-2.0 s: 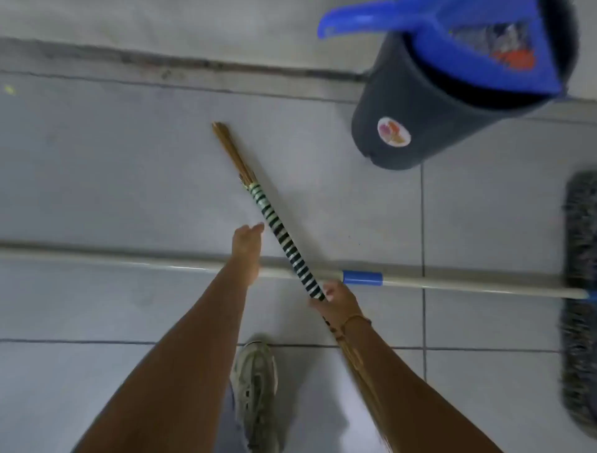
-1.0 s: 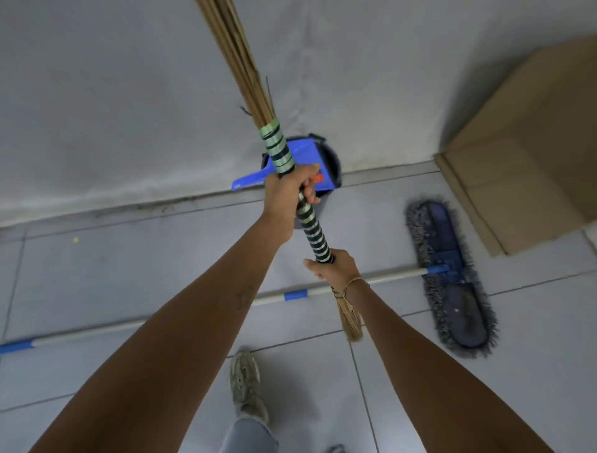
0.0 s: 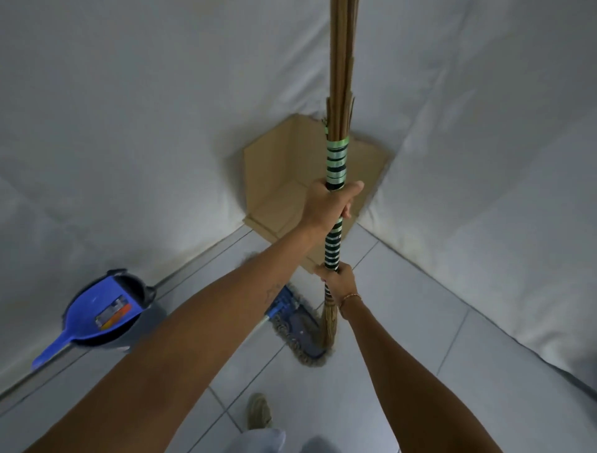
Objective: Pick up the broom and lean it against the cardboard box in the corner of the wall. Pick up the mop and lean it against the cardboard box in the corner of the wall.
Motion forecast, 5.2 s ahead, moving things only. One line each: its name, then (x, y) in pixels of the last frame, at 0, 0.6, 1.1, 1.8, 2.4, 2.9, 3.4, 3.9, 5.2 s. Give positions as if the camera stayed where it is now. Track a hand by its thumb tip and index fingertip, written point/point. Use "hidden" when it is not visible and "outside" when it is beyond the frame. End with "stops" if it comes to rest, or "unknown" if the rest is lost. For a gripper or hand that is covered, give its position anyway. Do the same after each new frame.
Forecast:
stick broom with striped wrap: (332, 248) (371, 183) (357, 148) (305, 146) (299, 161) (301, 155) (297, 144) (298, 155) (298, 155)
left hand: (359, 188)/(346, 204) (415, 108)/(410, 119) (395, 69)/(392, 78) (314, 82)/(311, 88) (304, 106)/(302, 114) (304, 113)/(298, 114) (297, 107)/(289, 103) (302, 95)/(295, 95) (196, 414)/(178, 416)
right hand: (313, 268)/(320, 273) (375, 183)/(380, 183) (363, 140)/(373, 137) (302, 125)/(305, 129) (295, 141)/(298, 144) (298, 136)/(300, 140) (303, 124)/(303, 125) (322, 104)/(318, 101) (235, 330)/(231, 330)

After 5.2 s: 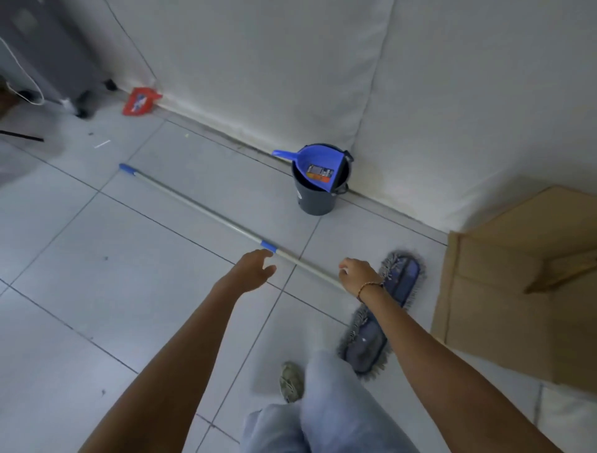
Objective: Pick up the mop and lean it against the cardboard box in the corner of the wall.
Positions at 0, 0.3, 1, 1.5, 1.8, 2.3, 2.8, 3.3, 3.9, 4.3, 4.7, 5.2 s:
blue flat mop with white pole: (271, 248) (271, 248) (271, 248) (267, 248) (267, 226) (294, 153) (355, 136) (509, 198) outside outside outside outside
left hand: (274, 268)/(269, 255) (221, 222)/(220, 222) (201, 191)/(204, 195) (228, 214)/(229, 219) (230, 181)/(228, 182) (285, 35)/(268, 46) outside outside outside outside outside outside
right hand: (342, 271)/(341, 267) (291, 234)/(292, 235) (242, 212)/(244, 213) (259, 245)/(266, 243) (264, 225)/(266, 228) (284, 167)/(283, 163) (333, 138)/(327, 136) (481, 183)/(475, 190) outside outside outside outside

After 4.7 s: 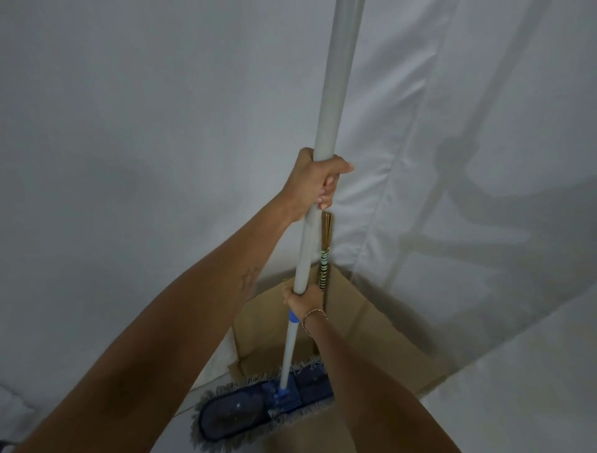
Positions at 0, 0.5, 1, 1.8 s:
blue flat mop with white pole: (301, 282) (295, 267) (272, 251) (258, 243)
left hand: (351, 171)/(324, 182) (324, 167)/(308, 178) (284, 178)/(276, 186) (261, 171)/(252, 179)
right hand: (286, 293)/(288, 299) (280, 280)/(282, 288) (261, 264)/(269, 268) (250, 259)/(258, 264)

